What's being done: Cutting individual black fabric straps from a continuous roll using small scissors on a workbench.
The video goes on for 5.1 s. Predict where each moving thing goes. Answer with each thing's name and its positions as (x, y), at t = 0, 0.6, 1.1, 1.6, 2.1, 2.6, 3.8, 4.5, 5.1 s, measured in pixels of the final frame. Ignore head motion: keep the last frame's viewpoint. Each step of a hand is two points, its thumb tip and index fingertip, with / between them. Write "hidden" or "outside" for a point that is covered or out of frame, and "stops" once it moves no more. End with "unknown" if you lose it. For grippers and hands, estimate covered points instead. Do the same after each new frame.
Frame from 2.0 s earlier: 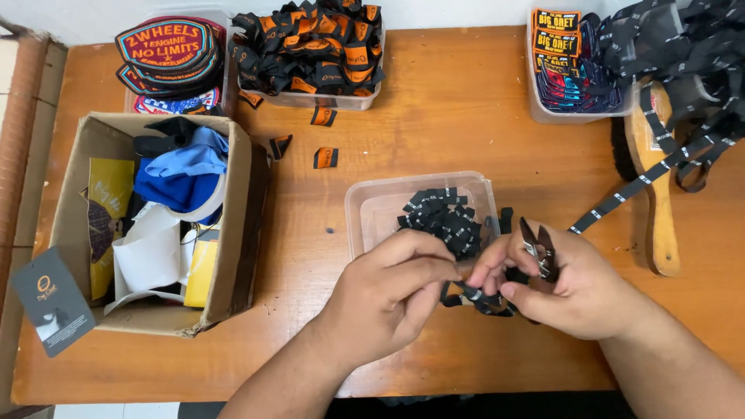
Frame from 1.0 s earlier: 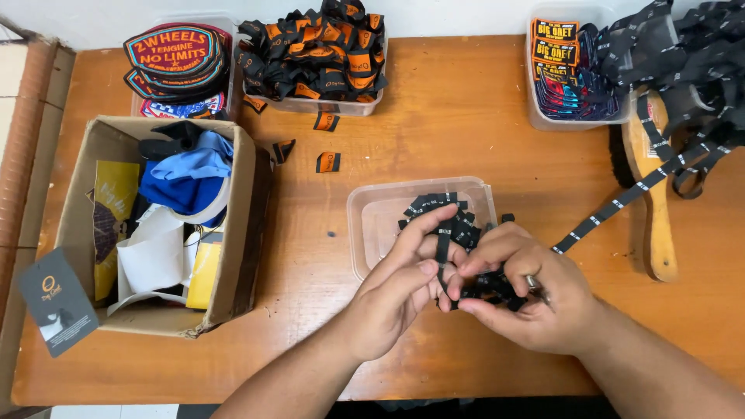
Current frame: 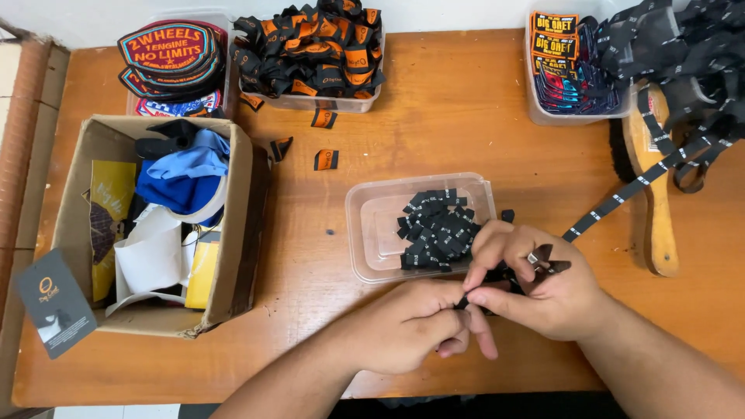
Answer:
small black thread snips: (542, 263) (564, 224) (516, 198) (517, 210) (558, 206) (522, 251) (510, 264) (513, 259) (509, 263)
black size-label ribbon: (468, 298) (477, 273) (459, 249) (461, 255) (458, 254) (460, 256) (462, 267) (457, 252) (465, 266)
clear plastic tub of cut black labels: (421, 227) (421, 227) (415, 210) (419, 244) stops
left hand: (458, 317)/(490, 350) (474, 301)/(474, 269) (458, 274)/(470, 250) (452, 272)/(458, 231) (452, 274)/(459, 229) (455, 269)/(462, 242) (461, 276)/(470, 249) (451, 269)/(455, 224) (461, 277)/(455, 218)
right hand: (477, 288)/(528, 279) (507, 248)/(540, 246) (479, 231)/(499, 219) (502, 257)/(508, 240) (542, 227)/(527, 240) (525, 253)/(507, 247) (503, 270)/(480, 265) (512, 262)/(489, 257) (478, 281)/(470, 265)

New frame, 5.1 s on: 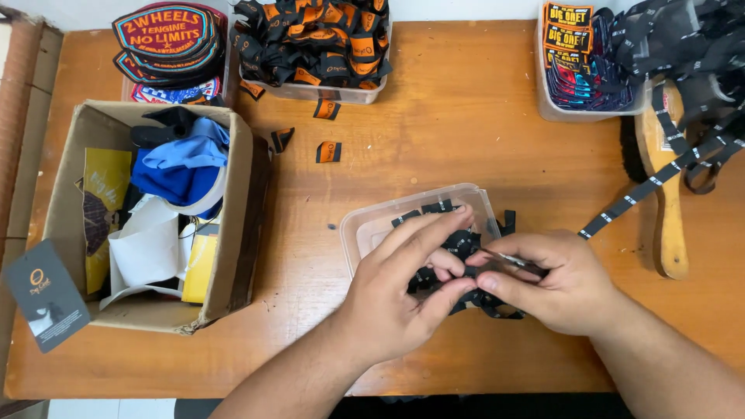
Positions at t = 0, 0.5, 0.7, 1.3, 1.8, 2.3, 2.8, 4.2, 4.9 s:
small black thread snips: (514, 263) (532, 239) (536, 235) (517, 261) (517, 264) (519, 264) (519, 243) (529, 244) (516, 266)
black size-label ribbon: (470, 265) (482, 271) (472, 270) (465, 262) (466, 267) (467, 264) (457, 251) (460, 258) (468, 270)
left hand: (467, 278)/(463, 217) (475, 285)/(484, 266) (468, 282)/(484, 257) (458, 279)/(472, 237) (462, 283)/(478, 241) (463, 280)/(476, 238) (444, 263)/(453, 223) (463, 281)/(464, 235) (471, 293)/(477, 244)
right hand: (482, 280)/(474, 264) (494, 251)/(494, 255) (511, 249)/(503, 230) (517, 268)/(485, 262) (514, 271)/(486, 263) (513, 270)/(487, 261) (524, 254)/(498, 242) (543, 244)/(514, 253) (514, 272)/(486, 269)

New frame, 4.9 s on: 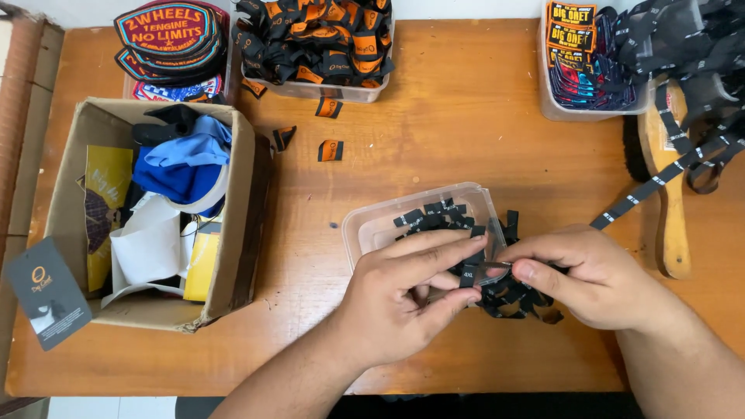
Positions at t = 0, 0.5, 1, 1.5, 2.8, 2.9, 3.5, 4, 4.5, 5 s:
small black thread snips: (519, 265) (520, 264) (519, 264) (522, 249) (546, 232) (540, 244) (520, 264) (516, 265) (517, 253) (516, 262)
black size-label ribbon: (471, 270) (468, 271) (469, 271) (460, 250) (466, 259) (462, 258) (467, 265) (470, 268) (460, 247) (472, 268)
left hand: (475, 293)/(481, 244) (472, 291)/(477, 243) (475, 292)/(479, 243) (452, 275)/(453, 213) (470, 278)/(472, 241) (466, 274)/(470, 236) (475, 282)/(476, 242) (476, 283)/(480, 244) (449, 268)/(449, 212) (478, 289)/(467, 208)
right hand: (518, 271)/(488, 269) (522, 268)/(494, 264) (520, 269)/(492, 265) (526, 253)/(501, 254) (544, 241)/(518, 233) (547, 248)/(515, 247) (524, 271)/(487, 262) (520, 270)/(487, 262) (524, 258)/(490, 251) (486, 277)/(487, 268)

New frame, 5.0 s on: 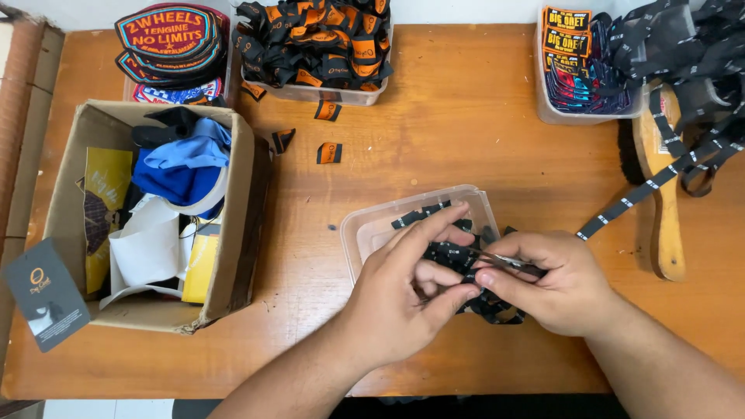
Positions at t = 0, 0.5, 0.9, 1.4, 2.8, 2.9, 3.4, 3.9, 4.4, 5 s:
small black thread snips: (512, 264) (529, 236) (517, 260) (513, 264) (523, 250) (523, 250) (523, 259) (516, 264) (514, 264) (519, 250)
black size-label ribbon: (468, 270) (473, 273) (462, 266) (466, 272) (485, 263) (484, 265) (462, 264) (467, 271) (466, 272) (453, 252)
left hand: (474, 290)/(463, 211) (469, 294)/(489, 255) (464, 286)/(474, 238) (471, 290)/(480, 243) (477, 296)/(476, 273) (474, 296)/(488, 283) (460, 287)/(473, 245) (465, 292)/(479, 250) (466, 292)/(480, 250) (447, 275)/(454, 210)
right hand: (482, 279)/(483, 270) (513, 247)/(498, 230) (524, 264)/(497, 265) (512, 270)/(484, 262) (496, 260)/(501, 258) (493, 261)/(497, 257) (530, 263)/(506, 260) (515, 268)/(488, 266) (516, 268)/(488, 268) (520, 254)/(494, 257)

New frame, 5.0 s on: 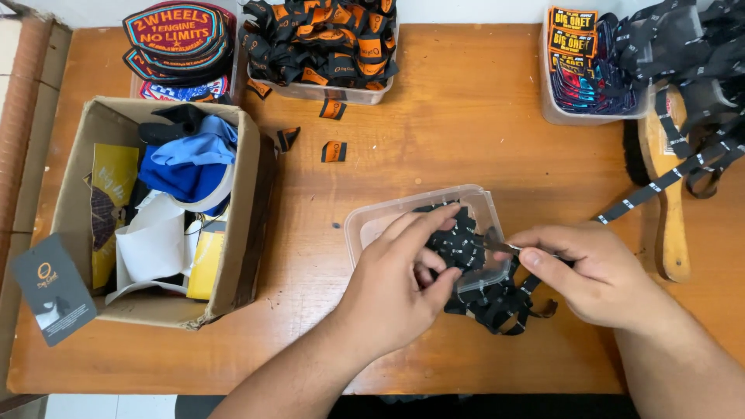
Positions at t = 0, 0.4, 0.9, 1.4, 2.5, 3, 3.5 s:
small black thread snips: (524, 250) (517, 267) (534, 247) (525, 259) (522, 262) (522, 261) (527, 256)
black size-label ribbon: (459, 251) (479, 271) (491, 260) (465, 258) (471, 266) (472, 265) (469, 256)
left hand: (451, 274)/(459, 209) (476, 294)/(482, 225) (474, 293)/(493, 273) (465, 275)/(474, 237) (473, 281)/(487, 242) (472, 281)/(489, 242) (470, 275)/(480, 233)
right hand: (525, 253)/(499, 257) (487, 286)/(484, 261) (499, 257)/(501, 252) (535, 265)/(510, 260) (514, 265)/(490, 262) (513, 266)/(490, 263) (519, 261)/(495, 258)

